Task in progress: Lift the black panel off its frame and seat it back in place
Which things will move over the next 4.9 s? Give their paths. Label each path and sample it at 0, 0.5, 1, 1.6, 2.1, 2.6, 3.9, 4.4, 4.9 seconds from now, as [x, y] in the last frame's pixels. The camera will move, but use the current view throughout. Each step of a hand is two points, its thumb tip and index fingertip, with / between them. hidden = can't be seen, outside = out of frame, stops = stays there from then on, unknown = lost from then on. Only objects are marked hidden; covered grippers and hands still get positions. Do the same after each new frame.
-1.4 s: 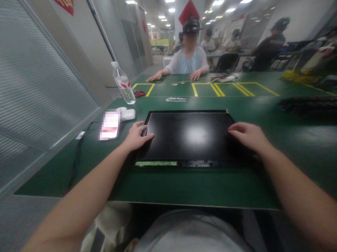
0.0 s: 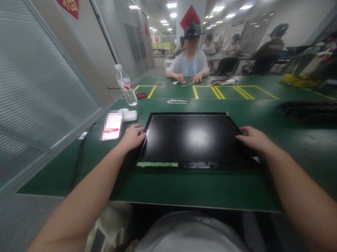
black flat display panel: [190, 137] [189, 134] [188, 133] [189, 132] [189, 134] [190, 132] hidden hidden [283, 117]
left hand: [146, 134]/[147, 132] [146, 126]/[145, 121] [151, 125]/[139, 121] [150, 127]/[153, 122] [159, 136]/[153, 131] [157, 133]/[153, 126] [153, 130]/[153, 128] [155, 134]/[154, 131] [155, 135]/[154, 132]

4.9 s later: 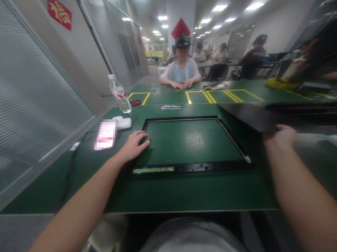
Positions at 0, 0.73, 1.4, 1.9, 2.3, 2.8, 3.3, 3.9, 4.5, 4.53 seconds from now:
black flat display panel: [269, 118] [266, 119] [252, 114] [203, 126] [181, 128] [178, 131] [180, 134] [182, 135] stops
left hand: [150, 141]/[150, 138] [150, 142]/[149, 138] [147, 136]/[146, 131] [136, 126]/[143, 128] [134, 130]/[137, 124] [133, 132]/[133, 126] [140, 134]/[136, 129] [142, 136]/[137, 131] [146, 139]/[141, 133] [146, 139]/[141, 133]
right hand: [270, 124]/[279, 123] [267, 131]/[273, 128] [267, 122]/[272, 120] [247, 123]/[248, 120] [232, 129]/[226, 127] [232, 129]/[230, 123] [231, 130]/[231, 126] stops

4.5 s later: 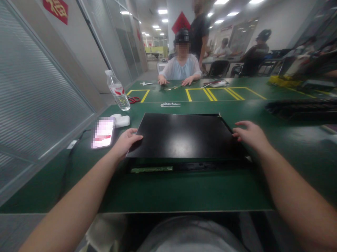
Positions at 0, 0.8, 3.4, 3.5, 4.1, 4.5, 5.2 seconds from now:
right hand: [233, 130]/[233, 126] [233, 131]/[232, 127] [231, 132]/[228, 131] [231, 132]/[227, 131] unknown

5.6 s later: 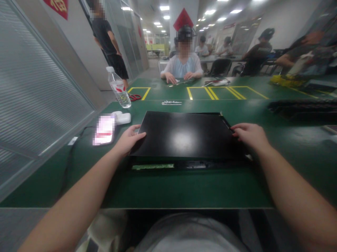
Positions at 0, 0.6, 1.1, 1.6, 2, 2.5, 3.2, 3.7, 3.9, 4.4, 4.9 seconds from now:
left hand: [148, 135]/[144, 126] [147, 134]/[144, 126] [148, 135]/[144, 125] [149, 135]/[144, 126] [147, 134]/[143, 125] [146, 133]/[143, 125] [147, 135]/[142, 131] [149, 138]/[144, 135] [149, 138]/[144, 135] [149, 138]/[145, 135] [145, 130]/[142, 124]

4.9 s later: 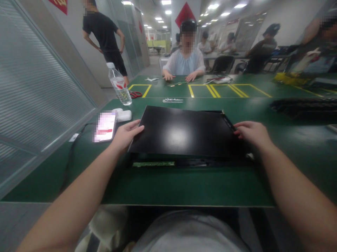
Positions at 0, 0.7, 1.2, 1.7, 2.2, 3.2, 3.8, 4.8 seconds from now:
left hand: [146, 127]/[143, 122] [145, 131]/[143, 123] [147, 130]/[143, 126] [148, 134]/[144, 132] [147, 135]/[144, 132] [154, 151]/[157, 138] [147, 159]/[160, 142] [148, 135]/[149, 127]

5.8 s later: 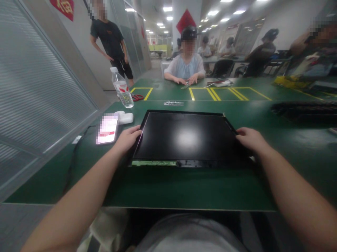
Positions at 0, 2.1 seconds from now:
left hand: [142, 132]/[145, 128] [152, 135]/[148, 134]

